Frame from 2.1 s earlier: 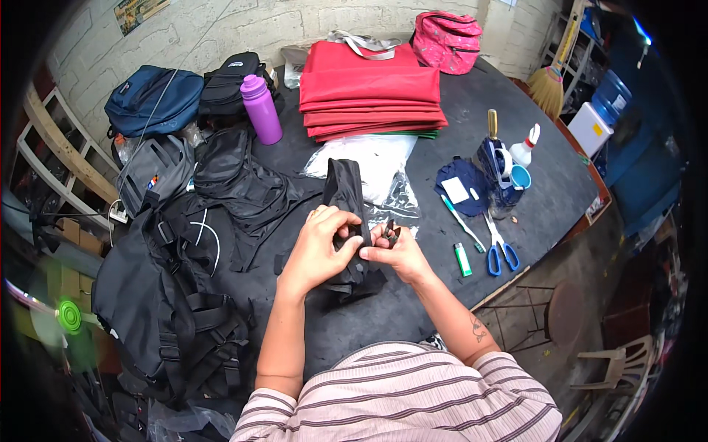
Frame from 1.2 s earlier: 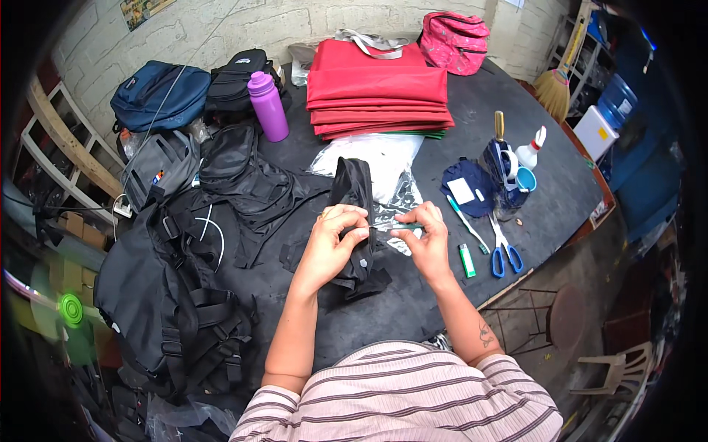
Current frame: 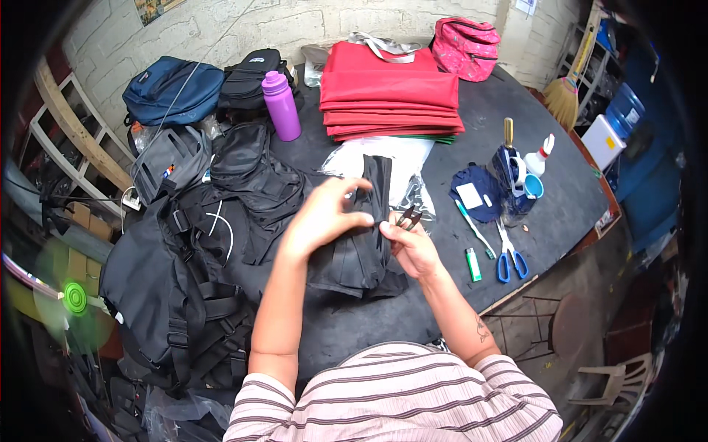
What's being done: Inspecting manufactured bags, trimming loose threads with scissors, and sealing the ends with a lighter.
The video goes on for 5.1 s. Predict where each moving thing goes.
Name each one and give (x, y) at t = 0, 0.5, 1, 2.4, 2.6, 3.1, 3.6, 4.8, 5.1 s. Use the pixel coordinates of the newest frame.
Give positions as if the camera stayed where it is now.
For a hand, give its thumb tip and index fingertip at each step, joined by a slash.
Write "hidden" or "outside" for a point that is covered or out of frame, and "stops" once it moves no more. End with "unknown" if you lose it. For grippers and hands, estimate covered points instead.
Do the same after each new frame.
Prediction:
black Yamaha leg bag: (363, 241) (367, 236) (378, 240) (386, 228) (381, 220) (392, 192) (409, 215) (403, 178) (384, 196)
green-handled thread snips: (408, 218) (406, 228) (390, 204) (419, 210) (410, 201) (412, 186) (439, 180) (438, 185) (421, 183)
left hand: (363, 216)/(358, 187) (360, 204)/(359, 209) (361, 204)/(361, 212) (376, 235)/(379, 245) (392, 234)/(379, 228) (386, 164)/(381, 153) (407, 175)/(408, 164) (403, 171)/(397, 172) (367, 170)/(365, 177)
right hand: (385, 224)/(398, 232) (389, 231)/(400, 231) (401, 210)/(405, 196) (405, 213)/(410, 222) (400, 206)/(404, 217) (393, 192)/(404, 196) (414, 186)/(422, 192) (403, 192)/(415, 194) (405, 191)/(416, 172)

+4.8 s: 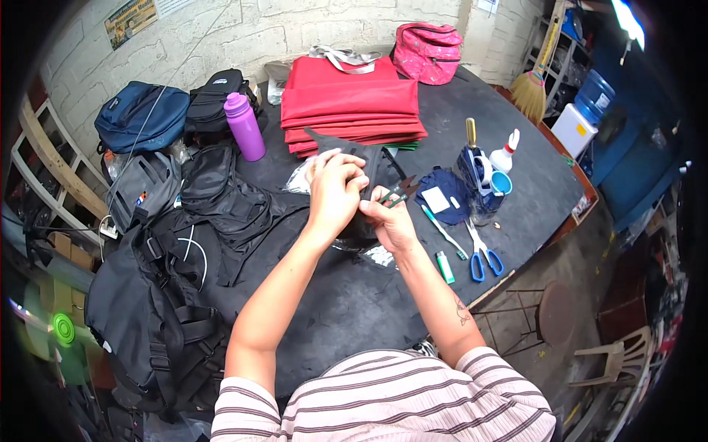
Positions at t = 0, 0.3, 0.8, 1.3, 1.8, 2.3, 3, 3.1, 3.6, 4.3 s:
black Yamaha leg bag: (363, 190) (345, 209) (339, 221) (347, 206) (349, 206) (346, 207) (341, 214) (354, 206) (343, 237) (365, 243)
green-handled thread snips: (398, 193) (381, 193) (361, 199) (407, 212) (396, 205) (383, 204) (400, 209) (399, 212) (389, 228) (426, 199)
left hand: (362, 183)/(356, 185) (327, 185)/(325, 192) (328, 195)/(326, 200) (282, 209)/(286, 211) (352, 231)/(353, 224) (344, 228)/(339, 223) (325, 244)/(333, 231) (323, 263)/(348, 252) (352, 207)/(335, 188) (329, 184)/(332, 178)
right hand: (363, 204)/(376, 205) (365, 202)/(375, 183) (362, 203)/(370, 193) (374, 220)/(387, 215) (368, 210)/(372, 218) (356, 207)/(361, 215) (389, 196)/(370, 204) (396, 193)/(375, 196) (359, 235)/(375, 227) (391, 199)/(408, 199)

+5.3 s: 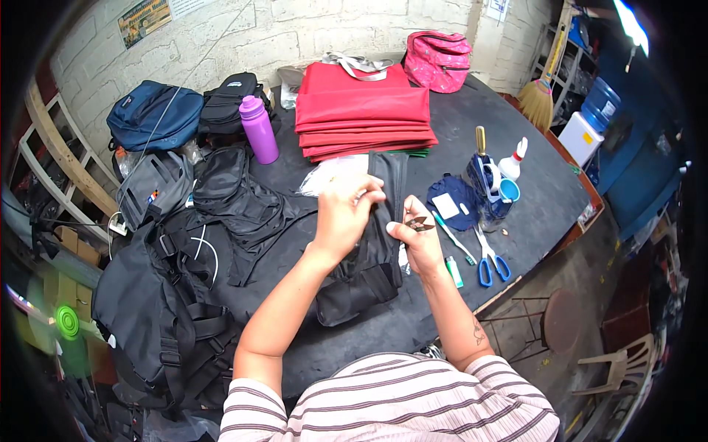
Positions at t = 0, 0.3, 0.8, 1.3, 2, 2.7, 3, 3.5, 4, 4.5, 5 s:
black Yamaha leg bag: (371, 249) (366, 250) (371, 250) (372, 249) (364, 212) (346, 245) (346, 233) (348, 220) (333, 262) stops
green-handled thread snips: (418, 224) (398, 200) (396, 208) (400, 210) (403, 200) (387, 279) (424, 238) (427, 205) (452, 246) (430, 279) (361, 304)
left hand: (376, 193)/(375, 196) (351, 189)/(350, 193) (303, 183)/(307, 187) (335, 191)/(327, 188) (359, 218)/(347, 218) (326, 206)/(328, 215) (336, 228)/(326, 217) (335, 224)/(331, 206) (290, 277)/(305, 239) (311, 313)/(303, 303) (300, 279)/(295, 287)
right hand: (387, 226)/(404, 217) (393, 211)/(409, 192) (389, 218)/(400, 198) (388, 222)/(391, 201) (385, 204)/(388, 190) (373, 289)/(375, 282) (423, 230)/(403, 238) (405, 215)/(411, 189) (453, 228)/(444, 230) (414, 269)/(416, 266) (366, 301)/(348, 291)

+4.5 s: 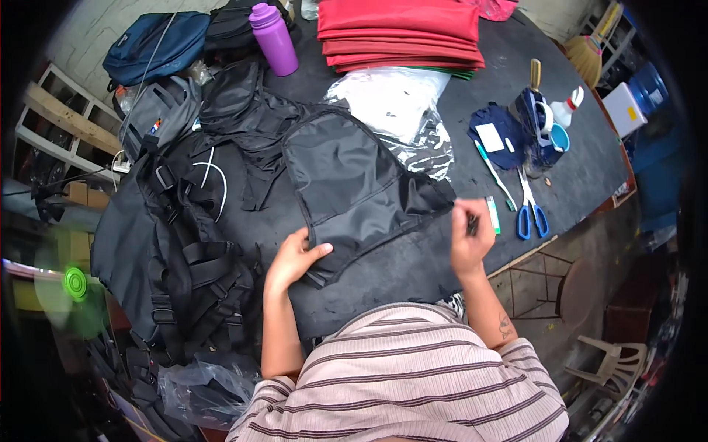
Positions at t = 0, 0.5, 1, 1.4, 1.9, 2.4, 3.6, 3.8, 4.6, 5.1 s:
black Yamaha leg bag: (352, 193) (357, 190) (378, 213) (373, 210) (386, 228) (385, 227) (394, 213) (396, 207) (390, 205) (391, 213)
green-handled thread snips: (472, 224) (388, 240) (401, 269) (411, 260) (365, 156) (365, 156) (475, 219) (495, 199) (465, 214) (397, 184)
left hand: (330, 246)/(322, 233) (319, 207)/(313, 216) (355, 137)/(355, 133) (335, 126)/(333, 134) (341, 137)/(347, 148) (340, 137)/(346, 147) (429, 183)/(429, 176) (462, 201)/(463, 194) (344, 153)/(342, 150) (336, 162)/(335, 168)
right hand: (456, 209)/(459, 206) (394, 237)/(375, 224) (413, 270)/(401, 261) (415, 275)/(403, 252) (372, 166)/(378, 153) (373, 163)/(376, 158) (464, 222)/(471, 203) (481, 198)/(486, 189) (452, 213)/(460, 195) (393, 194)/(398, 177)

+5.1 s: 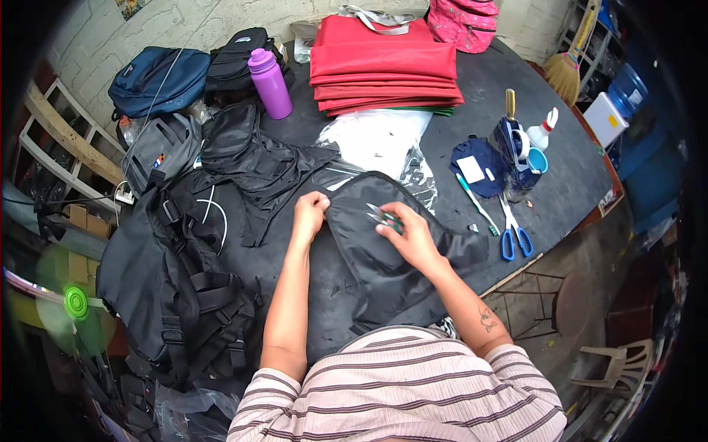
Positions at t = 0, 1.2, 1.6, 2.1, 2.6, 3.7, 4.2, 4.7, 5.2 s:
black Yamaha leg bag: (382, 245) (391, 240) (405, 209) (445, 200) (424, 188) (391, 180) (398, 190) (391, 198) (392, 214)
green-handled thread snips: (385, 218) (389, 271) (491, 231) hidden hidden (478, 176) (451, 197) (462, 207) (462, 207)
left hand: (329, 200)/(328, 206) (311, 206)/(295, 195) (320, 167)/(345, 166) (373, 179)/(393, 153) (359, 171)/(359, 141) (333, 185)/(320, 187) (365, 172)/(359, 148) (384, 177)/(383, 156) (353, 184)/(345, 160)
right hand: (382, 227)/(386, 212) (410, 289)/(390, 258) (477, 239)/(474, 227) (495, 203)/(480, 193) (498, 205)/(484, 191) (455, 183)/(465, 161) (428, 205)/(455, 181) (421, 220)/(419, 210) (383, 206)/(377, 191)

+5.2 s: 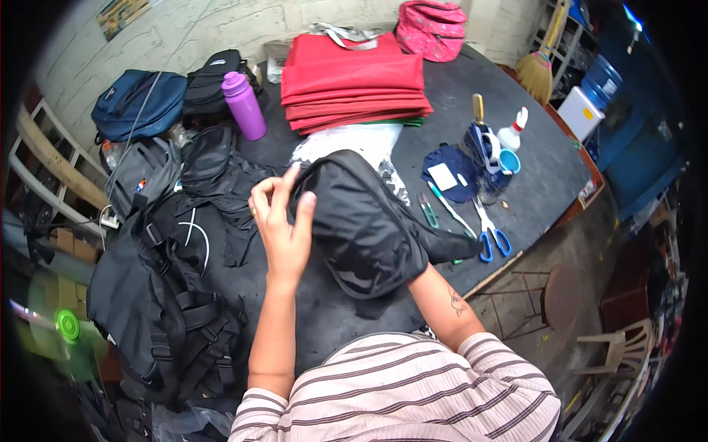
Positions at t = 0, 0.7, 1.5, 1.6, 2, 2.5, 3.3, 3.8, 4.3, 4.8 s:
black Yamaha leg bag: (360, 227) (371, 256) (346, 249) (348, 246) (331, 207) (353, 319) (323, 248) (314, 248) (306, 239) (308, 186)
left hand: (318, 202)/(310, 179) (323, 222)/(315, 194) (355, 163)/(345, 182) (333, 163)/(327, 183) (263, 159)/(274, 183) (306, 236)/(316, 249) (312, 234)/(315, 239) (321, 247)/(322, 245) (320, 250)/(319, 243) (342, 241)/(341, 230)
right hand: (355, 220)/(347, 206) (366, 271)/(358, 254) (342, 229)/(342, 229) (333, 237)/(335, 239) (332, 264)/(346, 260) (375, 262)/(368, 228) (392, 178)/(385, 167) (378, 188)/(350, 201) (368, 195)/(373, 203) (358, 234)/(347, 227)

